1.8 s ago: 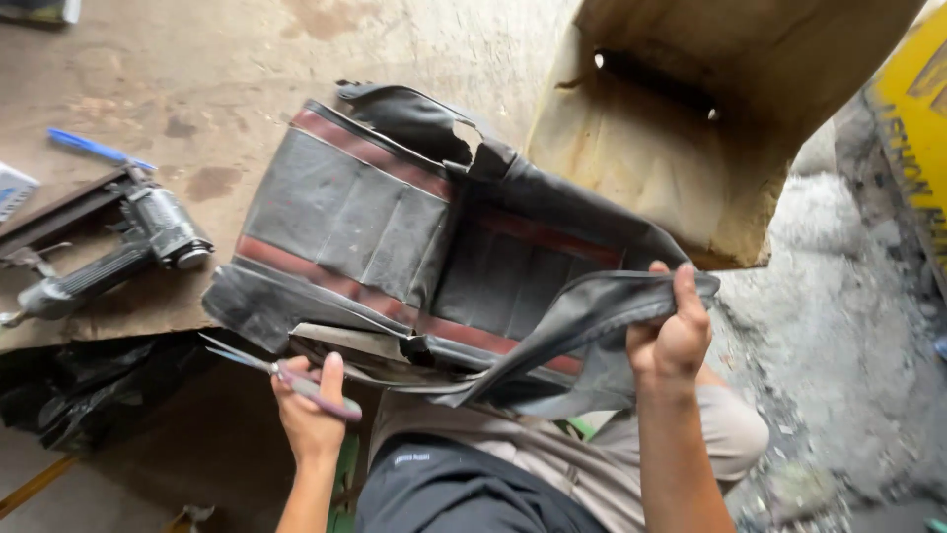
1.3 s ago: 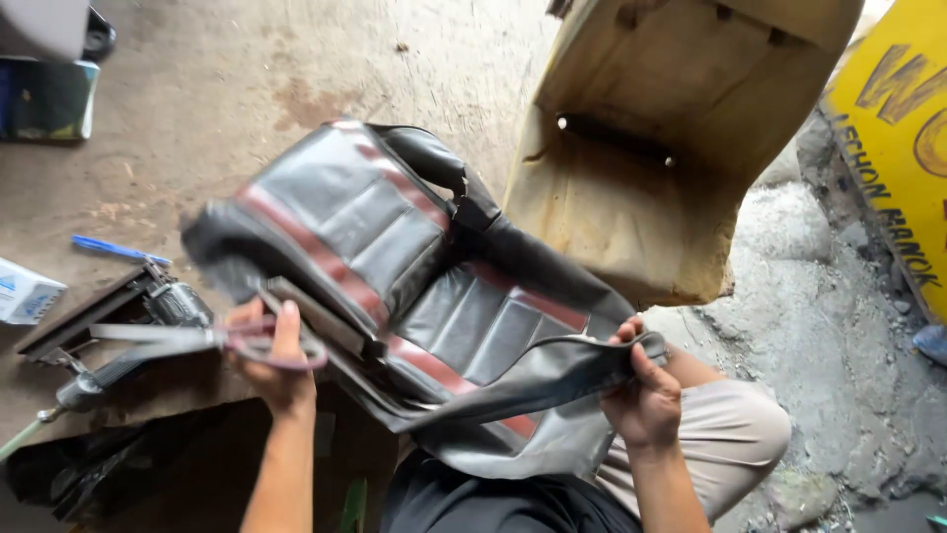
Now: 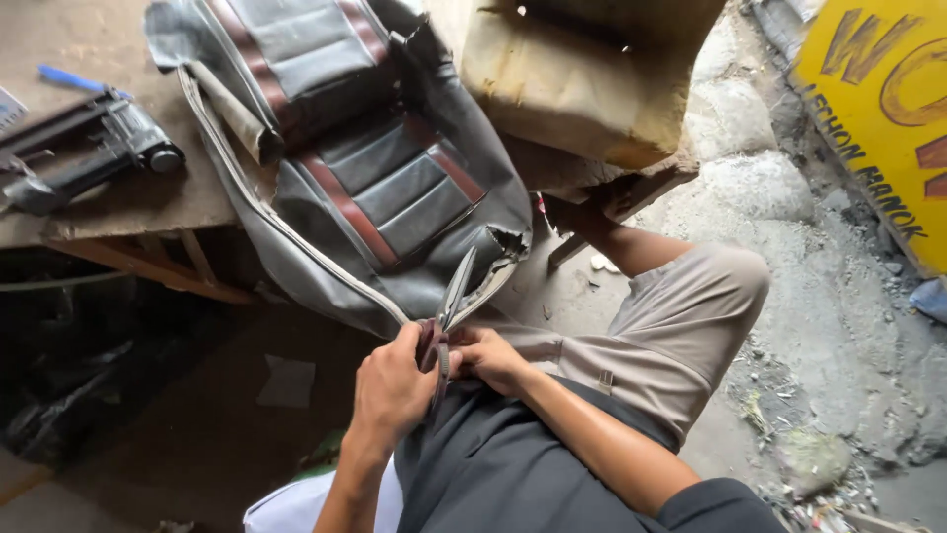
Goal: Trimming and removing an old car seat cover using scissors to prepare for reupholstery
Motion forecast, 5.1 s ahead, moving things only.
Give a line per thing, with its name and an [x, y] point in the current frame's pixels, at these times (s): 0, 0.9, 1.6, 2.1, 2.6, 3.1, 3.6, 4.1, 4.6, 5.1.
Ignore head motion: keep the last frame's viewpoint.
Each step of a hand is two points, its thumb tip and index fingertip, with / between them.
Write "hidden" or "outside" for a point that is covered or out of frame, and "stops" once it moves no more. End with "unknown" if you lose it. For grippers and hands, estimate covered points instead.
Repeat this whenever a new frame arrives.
gray car seat cover with red stripes: [355, 155] [368, 160] [370, 140] [382, 144] [406, 150] [444, 130] [438, 129] [424, 136] stops
scissors with maroon handles: [444, 326] [492, 369] [474, 353] [486, 372] [512, 350] [512, 363] [512, 348] [513, 330] [507, 334] [515, 328]
left hand: [453, 354]/[431, 335] [522, 388]/[494, 375] [502, 374]/[473, 377] [526, 400]/[492, 378] [541, 372]/[509, 372] [516, 386]/[508, 371] [520, 372]/[509, 361] [522, 357]/[508, 341] [511, 353]/[503, 346] [523, 355]/[513, 339]
right hand: [449, 356]/[444, 341] [539, 262]/[517, 267] [530, 221]/[490, 219] [521, 170]/[506, 170] [535, 241]/[516, 236] [552, 245]/[529, 227] [551, 249]/[531, 232] [535, 255]/[522, 238] [537, 256]/[520, 242] [538, 250]/[520, 248]

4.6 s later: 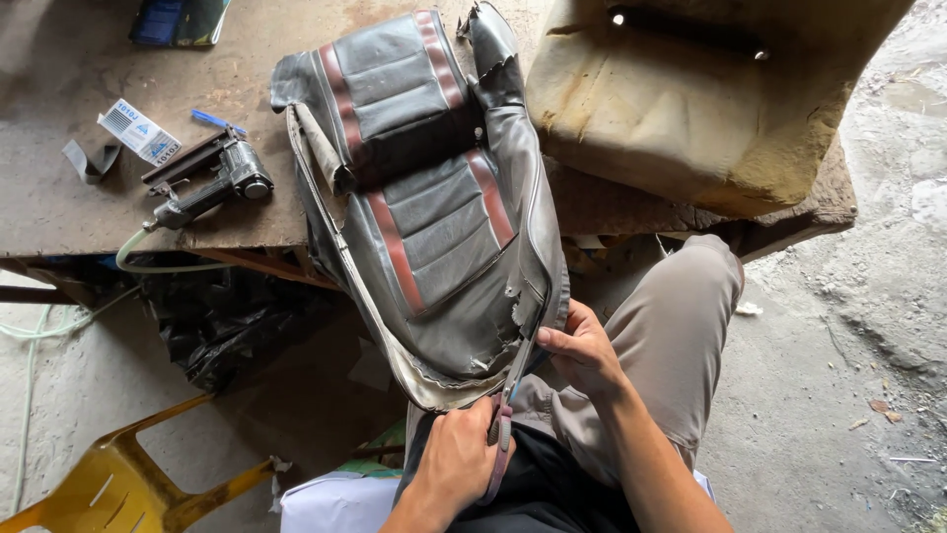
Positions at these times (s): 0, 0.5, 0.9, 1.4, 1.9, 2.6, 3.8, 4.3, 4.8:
gray car seat cover with red stripes: [429, 197] [431, 199] [431, 199] [422, 206] [413, 211] [411, 218] [410, 228] stops
scissors with maroon handles: [505, 407] [512, 404] [511, 408] [505, 423] [504, 427] [501, 433] [486, 435] stops
left hand: [502, 432]/[500, 418] [510, 439]/[509, 415] [508, 435]/[498, 429] [501, 462]/[496, 450] [502, 472]/[498, 457] [499, 482]/[496, 451] [479, 476]/[475, 457] [481, 448]/[479, 440] [481, 448]/[470, 451]
right hand: [539, 334]/[529, 312] [538, 330]/[525, 320] [547, 322]/[533, 309] [530, 337]/[510, 326] [524, 344]/[502, 334] [515, 369]/[498, 357] [498, 370]/[483, 359] [500, 367]/[487, 357] [506, 364]/[490, 353]

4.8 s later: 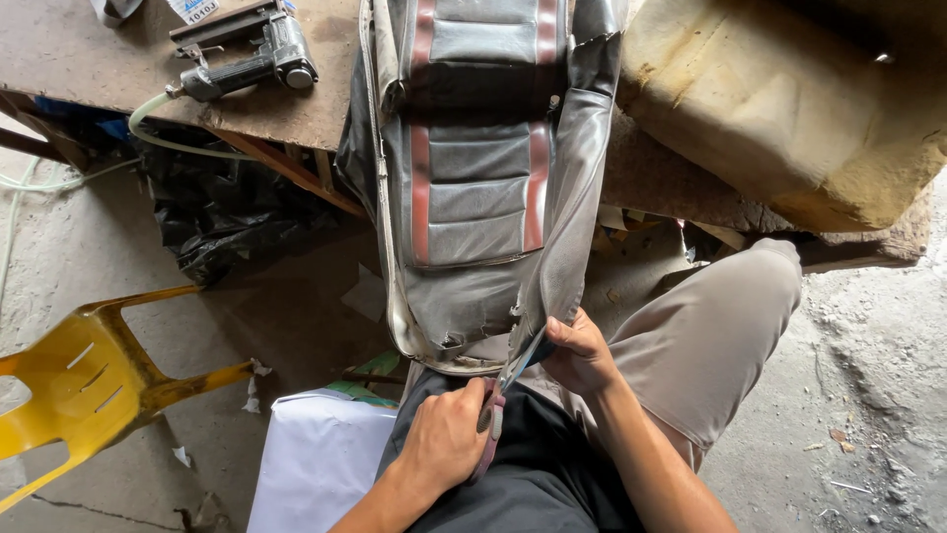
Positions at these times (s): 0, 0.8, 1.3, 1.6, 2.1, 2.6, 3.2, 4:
gray car seat cover with red stripes: [481, 160] [472, 164] [476, 166] [478, 166] [477, 166] [471, 167] [465, 173] [463, 174]
scissors with maroon handles: [499, 392] [507, 405] [508, 401] [508, 404] [512, 401] [501, 403] [491, 415] [489, 416]
left hand: [498, 402]/[484, 402] [506, 426]/[494, 427] [502, 418]/[488, 425] [502, 428]/[489, 434] [508, 425]/[495, 428] [499, 421]/[490, 427] [489, 438]/[480, 437] [490, 437]/[476, 448]
right hand: [547, 325]/[528, 310] [550, 325]/[530, 306] [550, 325]/[527, 306] [545, 326]/[526, 308] [542, 326]/[522, 309] [528, 328]/[512, 315] [526, 334]/[511, 318] [522, 338]/[512, 330]

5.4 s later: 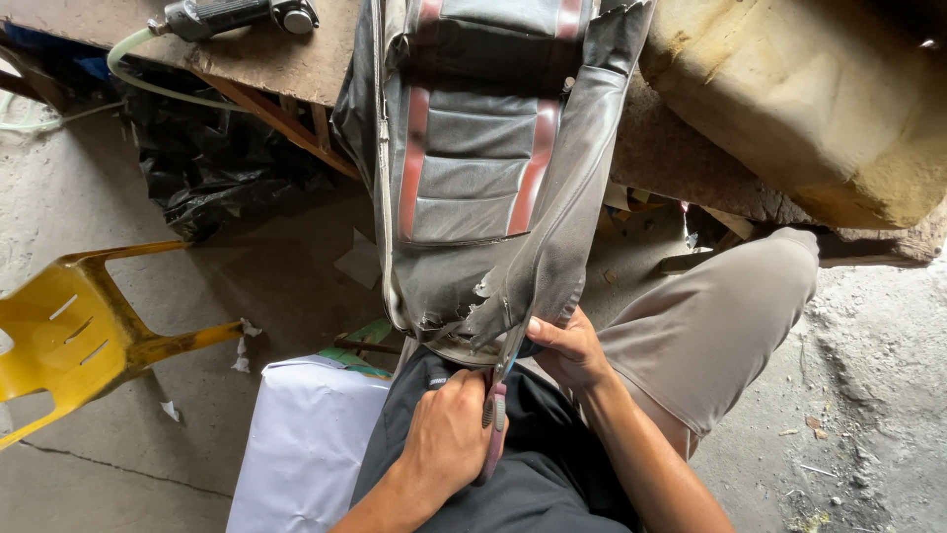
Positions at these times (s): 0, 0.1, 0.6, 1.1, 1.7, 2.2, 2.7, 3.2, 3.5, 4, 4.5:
gray car seat cover with red stripes: [481, 145] [480, 146] [480, 148] [481, 148] [484, 150] [477, 148] [468, 152] [462, 153] [463, 153] stops
scissors with maroon handles: [499, 385] [500, 380] [501, 378] [505, 378] [494, 390] [488, 389] [513, 396] [511, 383] [505, 392] [466, 430] [484, 423]
left hand: [498, 399]/[487, 392] [502, 403]/[484, 391] [499, 384]/[484, 384] [507, 389]/[490, 382] [528, 430]/[488, 415] [508, 423]/[489, 409] [513, 452]/[508, 401] [517, 401]/[498, 401] [506, 418]/[491, 407] [456, 476]/[458, 447] [476, 474]/[480, 436]
right hand: [527, 327]/[511, 310] [523, 328]/[508, 310] [522, 329]/[513, 305] [525, 332]/[514, 316] [532, 321]/[515, 305] [533, 327]/[510, 310] [535, 339]/[516, 328] [520, 333]/[507, 332] [526, 332]/[512, 310] [531, 323]/[511, 310] [533, 325]/[512, 318]

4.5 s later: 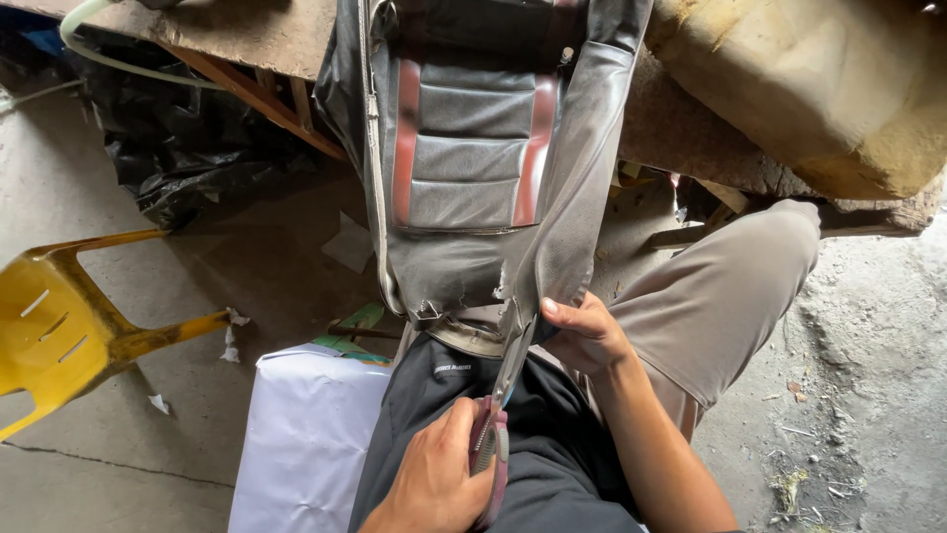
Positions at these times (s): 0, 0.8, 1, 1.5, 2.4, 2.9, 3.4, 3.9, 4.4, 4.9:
scissors with maroon handles: [497, 409] [523, 391] [523, 389] [521, 384] [525, 370] [520, 359] [511, 341] [511, 333] [528, 308] [534, 298]
left hand: [492, 460]/[494, 421] [521, 444]/[514, 407] [523, 440]/[515, 411] [525, 436]/[510, 405] [532, 409]/[512, 380] [524, 392]/[506, 373] [514, 377]/[489, 364] [510, 352]/[483, 343] [504, 352]/[494, 325] [514, 344]/[501, 321]
right hand: [545, 309]/[523, 302] [556, 305]/[533, 285] [554, 303]/[534, 288] [550, 303]/[536, 288] [547, 310]/[534, 290] [547, 315]/[535, 289] [550, 320]/[542, 312] [556, 320]/[555, 313] [553, 323]/[555, 302] [541, 322]/[547, 303]

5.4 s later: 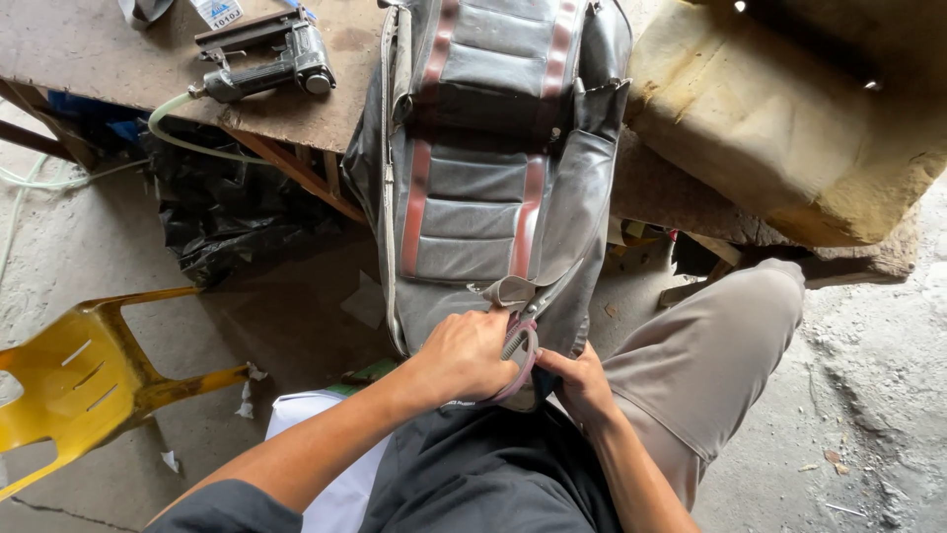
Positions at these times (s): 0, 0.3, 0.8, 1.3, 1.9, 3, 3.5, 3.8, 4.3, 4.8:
gray car seat cover with red stripes: [478, 184] [480, 184] [483, 183] [483, 185] [486, 181] [479, 215] [466, 205] [465, 193] [448, 184] [463, 176]
scissors with maroon handles: [525, 321] [527, 317] [530, 309] [531, 300] [486, 330] [393, 310] [352, 307] [321, 306] [251, 357] [282, 356]
left hand: [503, 360]/[496, 340] [506, 357]/[498, 338] [512, 352]/[503, 330] [505, 342]/[498, 298] [470, 382]/[462, 360] [428, 327]/[410, 328] [403, 317]/[381, 318] [370, 311]/[349, 315] [299, 353]/[283, 353] [323, 352]/[320, 365]
right hand: [529, 354]/[533, 336] [527, 354]/[530, 339] [518, 355]/[522, 339] [513, 356]/[520, 353] [571, 355]/[568, 318] unknown

